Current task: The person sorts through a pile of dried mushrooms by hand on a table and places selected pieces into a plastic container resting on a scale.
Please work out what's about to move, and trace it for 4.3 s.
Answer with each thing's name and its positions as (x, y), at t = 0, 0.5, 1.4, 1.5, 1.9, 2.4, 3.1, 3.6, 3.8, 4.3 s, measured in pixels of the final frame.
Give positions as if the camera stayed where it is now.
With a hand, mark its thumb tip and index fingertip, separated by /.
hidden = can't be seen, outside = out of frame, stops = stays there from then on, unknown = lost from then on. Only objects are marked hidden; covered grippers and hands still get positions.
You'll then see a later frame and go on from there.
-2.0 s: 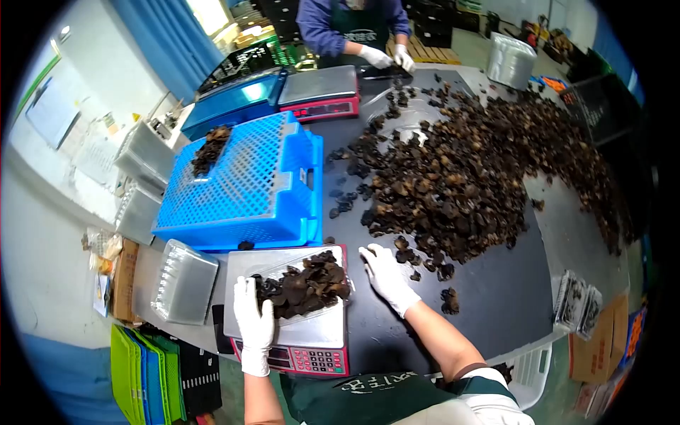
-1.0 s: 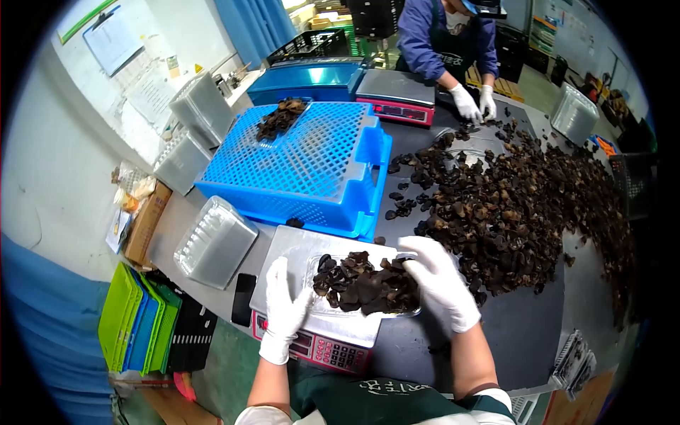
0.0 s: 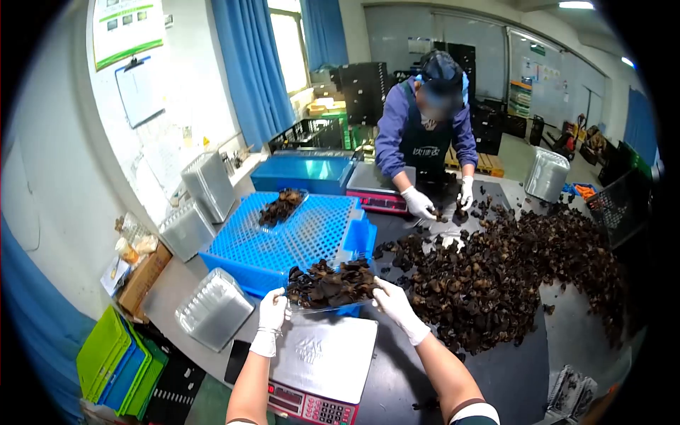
clear plastic tray full of mushrooms: (330, 288) (313, 240) (305, 216) stops
clear plastic tray: hidden hidden (217, 312) (216, 313) (235, 313) (324, 349) stops
left hand: (284, 298)/(284, 290) (279, 256)/(280, 256) (204, 303)/(203, 304) (201, 300)/(202, 304) (209, 293)/(210, 291) (316, 370)/(315, 360) (447, 352)/(447, 345) (451, 328)/(453, 313) (465, 337)/(469, 322) (413, 392)/(423, 380)
right hand: (374, 292)/(372, 278) (380, 301)/(372, 295) (469, 378)/(468, 373) (463, 382)/(463, 375) (447, 399)/(448, 390) (472, 419)/(472, 419) (499, 401)/(499, 391) (482, 336)/(493, 325) (456, 378)/(460, 367) (439, 413)/(440, 403)

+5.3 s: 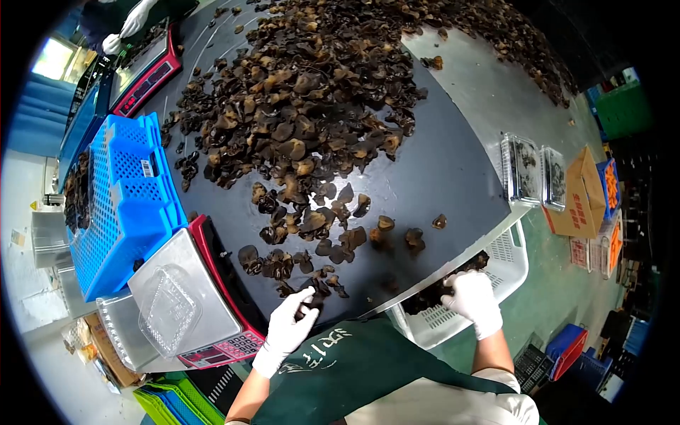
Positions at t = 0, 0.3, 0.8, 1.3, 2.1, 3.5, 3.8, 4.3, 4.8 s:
left hand: (317, 313)/(311, 291) (286, 290)/(283, 275) (315, 285)/(311, 273) (315, 282)/(311, 278) (302, 244)/(300, 232) (271, 201)/(261, 183) (270, 210)/(263, 198) (281, 232)/(280, 227) (294, 300)/(288, 299)
right hand: (450, 296)/(450, 286) (388, 250)/(384, 235) (404, 279)/(407, 273) (344, 272)/(346, 269) (319, 228)/(309, 222) (290, 201)/(280, 181) (349, 210)/(342, 197) (347, 245)/(339, 216) (298, 229)/(288, 225)

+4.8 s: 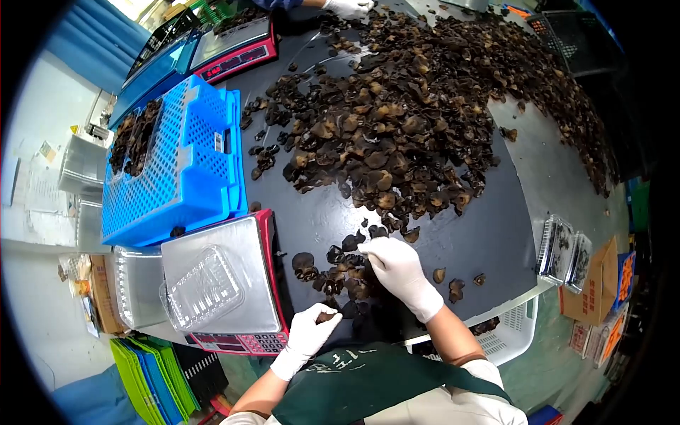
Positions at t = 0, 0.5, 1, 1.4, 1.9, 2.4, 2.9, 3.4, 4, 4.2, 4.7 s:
handful of dark dried mushrooms: (342, 274) (342, 274) (342, 274) (342, 274) (342, 274) (342, 274) (342, 274) (342, 274) (365, 274) (366, 268) (374, 277)
left hand: (339, 315)/(332, 313) (341, 310)/(339, 301) (351, 278)/(336, 249) (357, 291)/(342, 253) (326, 282)/(323, 259) (331, 308)/(319, 270) (356, 337)/(356, 306) (344, 333)/(315, 282) (349, 295)/(349, 257) (326, 258)/(329, 226) (339, 323)/(323, 279)
right hand: (371, 254)/(363, 248) (389, 266)/(381, 260) (470, 342)/(463, 334) (438, 303)/(444, 266) (383, 269)/(380, 252) (501, 310)/(503, 299) (405, 325)/(410, 301) (439, 335)/(441, 318) (374, 295)/(380, 249) (379, 263)/(391, 226) (402, 323)/(410, 280)

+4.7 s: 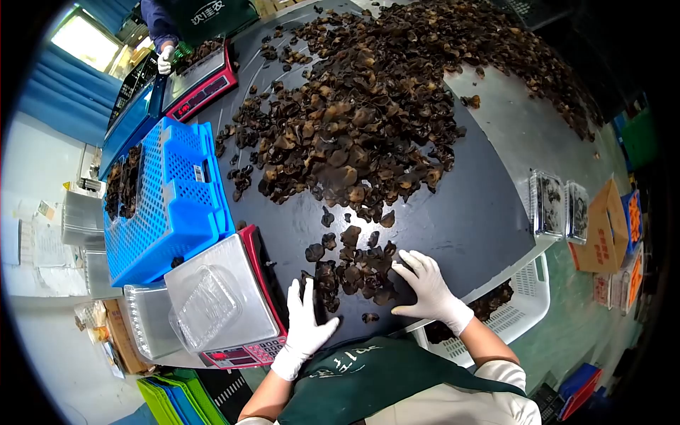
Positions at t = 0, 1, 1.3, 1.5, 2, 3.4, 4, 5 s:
handful of dark dried mushrooms: (356, 271) (356, 271) (356, 271) (356, 271) (356, 271) (340, 273) (368, 266) (357, 253)
left hand: (335, 320)/(309, 279) (322, 276)/(305, 247) (312, 272)/(302, 262) (312, 272)/(303, 268) (359, 324)/(357, 315) (366, 316)/(316, 271) (348, 289)/(337, 268) (233, 303)/(221, 302)
right hand: (396, 310)/(393, 265) (478, 259)/(482, 241) (466, 264)/(467, 245) (476, 262)/(476, 244) (402, 306)/(393, 271) (349, 291)/(321, 257) (368, 263)/(367, 253) (355, 229)/(341, 235)

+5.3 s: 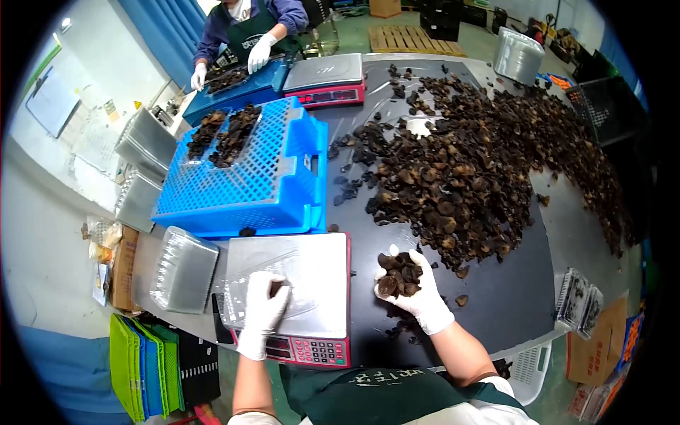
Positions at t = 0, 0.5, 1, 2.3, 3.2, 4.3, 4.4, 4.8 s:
clear plastic tray: (266, 289) (289, 287) (293, 293) (292, 290) (292, 290) (292, 290) (291, 295) (282, 296)
handful of dark dried mushrooms: (399, 274) (279, 292) (292, 292) (292, 292) (292, 292) (292, 292) (292, 292) (277, 297)
small bunch of dried mushroom pieces: hidden hidden hidden (423, 310) (458, 272) (347, 289) (315, 296) (298, 293)
left hand: (287, 290)/(279, 284) (257, 285)/(259, 274) (260, 292)/(261, 276) (401, 324)/(408, 306) (420, 265)/(420, 260) (262, 300)/(260, 289) (266, 302)/(263, 292) (244, 305)/(241, 292)
right hand: (413, 250)/(397, 251) (281, 298)/(275, 275) (408, 276)/(401, 265) (420, 314)/(424, 306) (453, 271)/(459, 264) (346, 297)/(339, 286) (310, 303)/(301, 294) (305, 314)/(285, 282)

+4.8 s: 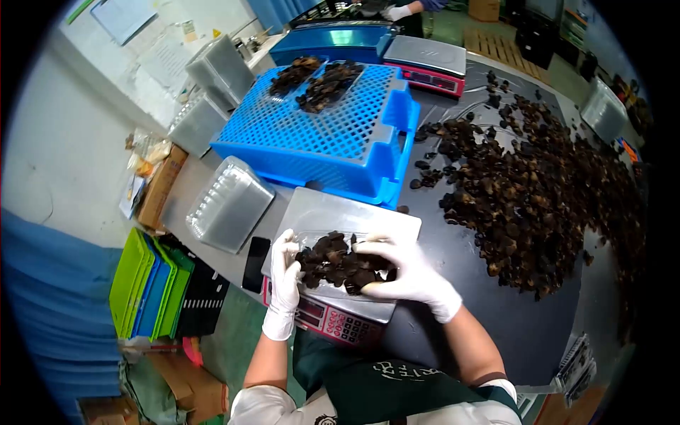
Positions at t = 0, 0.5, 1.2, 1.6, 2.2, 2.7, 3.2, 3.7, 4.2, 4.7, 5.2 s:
handful of dark dried mushrooms: (335, 262) (348, 262) stops
brown dried mushroom clump: hidden hidden hidden (395, 260) (460, 290) hidden hidden hidden hidden hidden hidden
dark dried mushroom piece: hidden hidden hidden hidden hidden hidden hidden hidden hidden (482, 297) (519, 319)
left hand: (297, 261)/(297, 247) (354, 288)/(343, 236) (324, 271)/(320, 266) (307, 261)/(306, 258) (395, 312)/(395, 309) (402, 278)/(402, 271) (444, 321)/(448, 319) (448, 332)/(453, 325) (337, 267)/(336, 260) (342, 258)/(343, 250) (417, 317)/(423, 311)
right hand: (369, 291)/(359, 251) (362, 283)/(370, 241) (383, 258)/(384, 250) (397, 267)/(388, 254) (476, 296)/(471, 290) (486, 400)/(483, 399) (468, 347)/(459, 337) (486, 353)/(485, 356) (496, 280)/(509, 259) (479, 313)/(483, 298) (518, 325)/(522, 315)

